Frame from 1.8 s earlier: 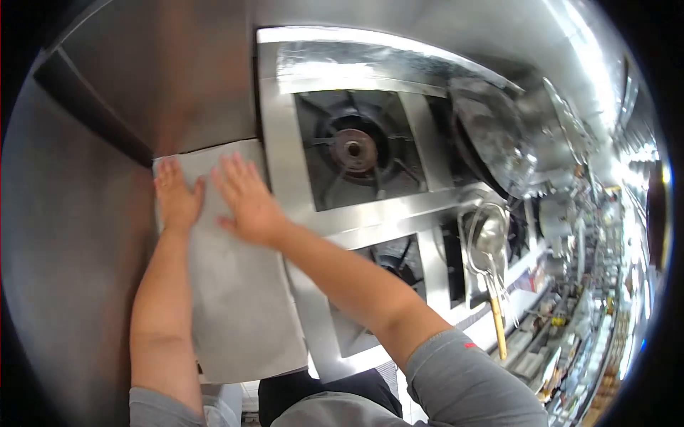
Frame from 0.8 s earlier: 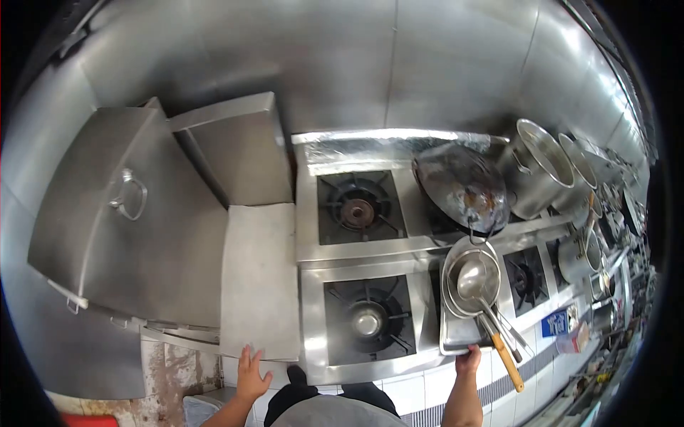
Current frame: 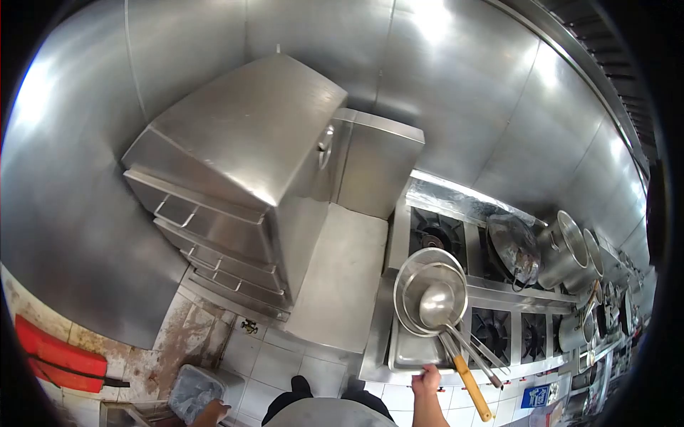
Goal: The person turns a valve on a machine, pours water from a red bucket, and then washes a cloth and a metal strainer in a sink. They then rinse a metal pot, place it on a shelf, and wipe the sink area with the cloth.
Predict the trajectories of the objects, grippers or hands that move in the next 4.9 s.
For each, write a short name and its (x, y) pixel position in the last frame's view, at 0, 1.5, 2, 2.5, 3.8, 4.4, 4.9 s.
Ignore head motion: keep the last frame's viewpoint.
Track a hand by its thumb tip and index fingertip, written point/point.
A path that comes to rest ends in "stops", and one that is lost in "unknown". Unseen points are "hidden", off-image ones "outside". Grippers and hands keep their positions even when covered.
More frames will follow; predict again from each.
metal tray with strainers and ladle: (430, 306) hidden hidden hidden (363, 248) stops
pink long-nosed lighter: hidden hidden hidden hidden hidden outside (349, 406)

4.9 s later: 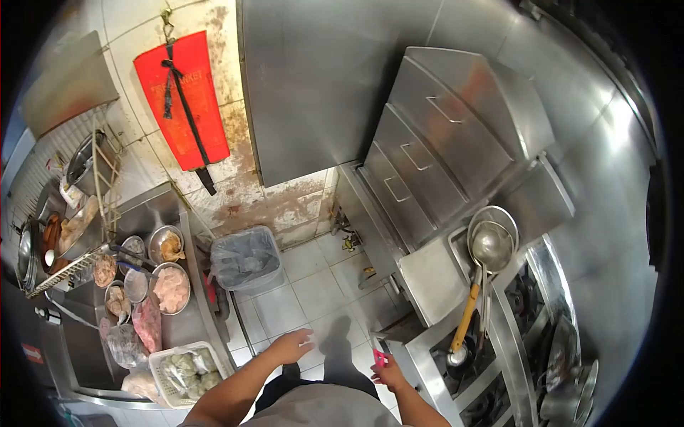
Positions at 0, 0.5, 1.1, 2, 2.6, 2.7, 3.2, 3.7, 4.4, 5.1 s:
pink long-nosed lighter: (381, 359) (340, 338) (339, 281) (344, 260) hidden hidden hidden hidden (367, 248) (368, 249)
left hand: (313, 347)/(311, 334) (312, 356)/(312, 354) (313, 280)/(311, 277) (336, 218)/(332, 215) (337, 221)/(332, 218) (338, 224)/(335, 221) (347, 235)/(345, 237) (347, 235)/(345, 241) (335, 227)/(336, 237) (333, 230)/(333, 239)
right hand: (372, 368)/(379, 356) (354, 339)/(351, 337) (333, 290)/(334, 290) (350, 254)/(347, 255) (377, 249)/(375, 246) (375, 248)/(374, 246) (368, 242)/(368, 241) stops

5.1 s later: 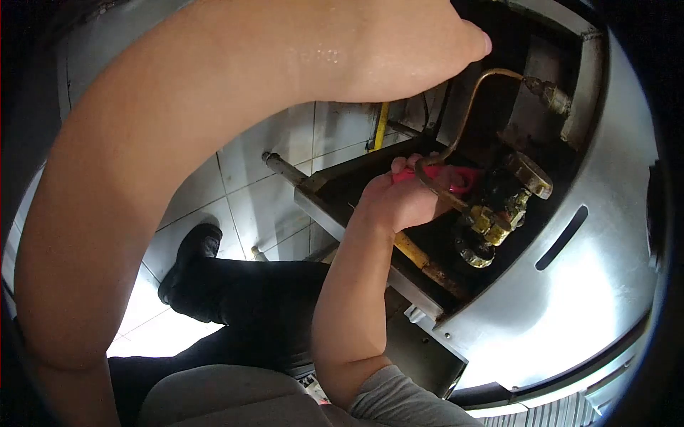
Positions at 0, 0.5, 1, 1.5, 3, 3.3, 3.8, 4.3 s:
pink long-nosed lighter: (440, 177) (421, 181) (293, 98) (159, 222) (331, 406) (340, 398) (344, 396) outside
red plastic bucket: hidden hidden hidden hidden outside (212, 230) (308, 135) (308, 135)
brass gas valve knob: (529, 175) (529, 175) (518, 168) (554, 193) (470, 146) stops
left hand: (500, 31)/(429, 65) (492, 57)/(437, 77) (561, 203)/(507, 164) (626, 257)/(568, 293) outside (199, 285)/(204, 280) (292, 204)/(273, 209) outside
right hand: (445, 163)/(440, 165) (428, 174)/(434, 168) (259, 119)/(255, 111) (138, 229)/(158, 200) (326, 423)/(329, 404) (335, 413)/(338, 397) (339, 407)/(343, 390) outside

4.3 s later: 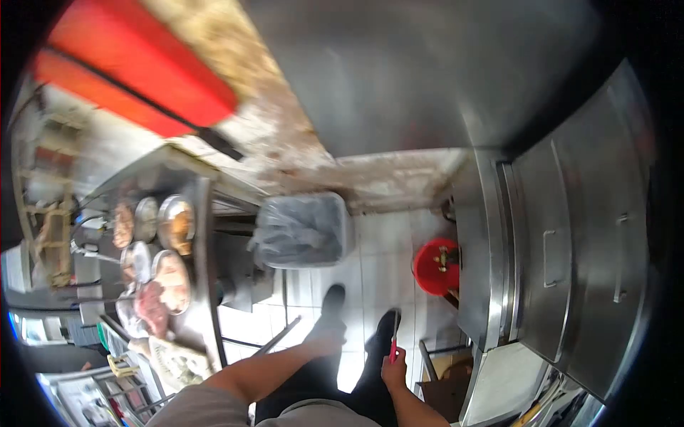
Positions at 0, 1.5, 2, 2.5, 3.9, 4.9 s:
pink long-nosed lighter: (393, 348) outside outside outside hidden hidden
blue-grey cloth: hidden hidden hidden hidden (100, 292) (150, 278)
green cloth: hidden hidden hidden hidden (101, 295) (158, 271)
left hand: (340, 342)/(341, 334) outside unknown
right hand: (388, 357)/(396, 349) outside unknown

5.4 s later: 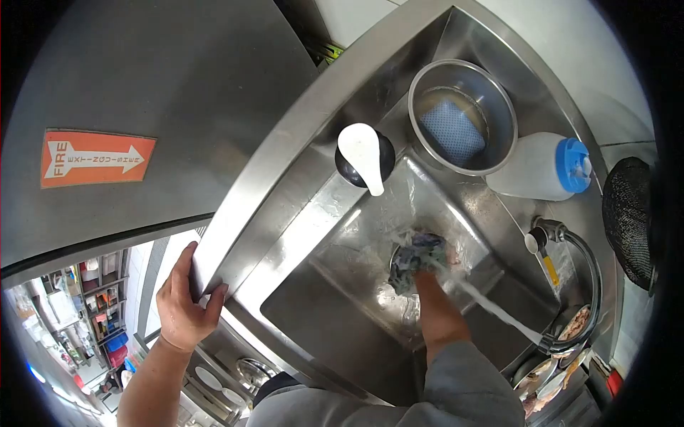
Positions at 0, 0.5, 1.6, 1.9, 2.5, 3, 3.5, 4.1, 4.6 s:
blue-grey cloth: (419, 252) (426, 255) (473, 326) (500, 329) (492, 317) (476, 351) (459, 383) (476, 320) (494, 305)
green cloth: (425, 259) (411, 278) stops
left hand: (217, 285)/(190, 241) (214, 289)/(187, 248) (301, 368)/(296, 361) (465, 316)/(473, 297) (497, 294)/(505, 305) (488, 268)/(488, 273) (468, 263)/(469, 265) (437, 207)/(432, 211) (451, 278)/(463, 265)
right hand: (410, 279)/(416, 265) (427, 262)/(440, 247) (507, 319)/(511, 316) (545, 349)/(546, 350) (516, 309)/(525, 310) outside/(492, 426) outside (514, 311)/(520, 298) (569, 324)/(572, 314)

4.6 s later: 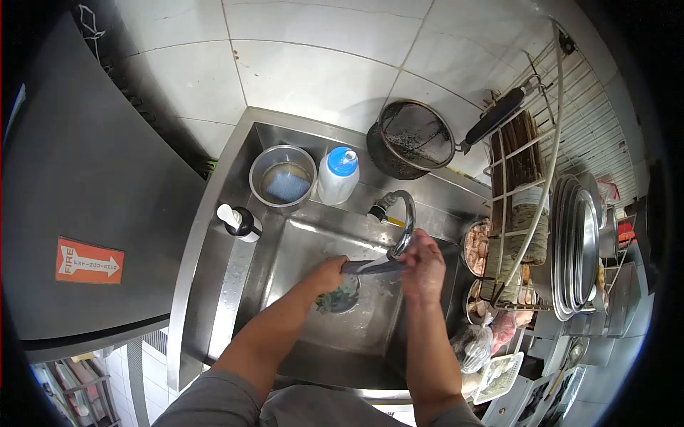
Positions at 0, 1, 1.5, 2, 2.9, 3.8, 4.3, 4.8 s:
blue-grey cloth: (372, 267) (353, 285) (356, 269) (365, 282) (361, 277) outside hidden hidden
left hand: (344, 273)/(348, 261) (341, 272)/(368, 254) (352, 269)/(366, 246) (351, 262)/(360, 251) (352, 269)/(354, 263) outside/(232, 426) unknown
right hand: (422, 237)/(420, 231) (351, 276)/(346, 271) (346, 278)/(356, 269) (350, 275)/(349, 274) (356, 280)/(358, 272) (327, 333)/(329, 332) unknown

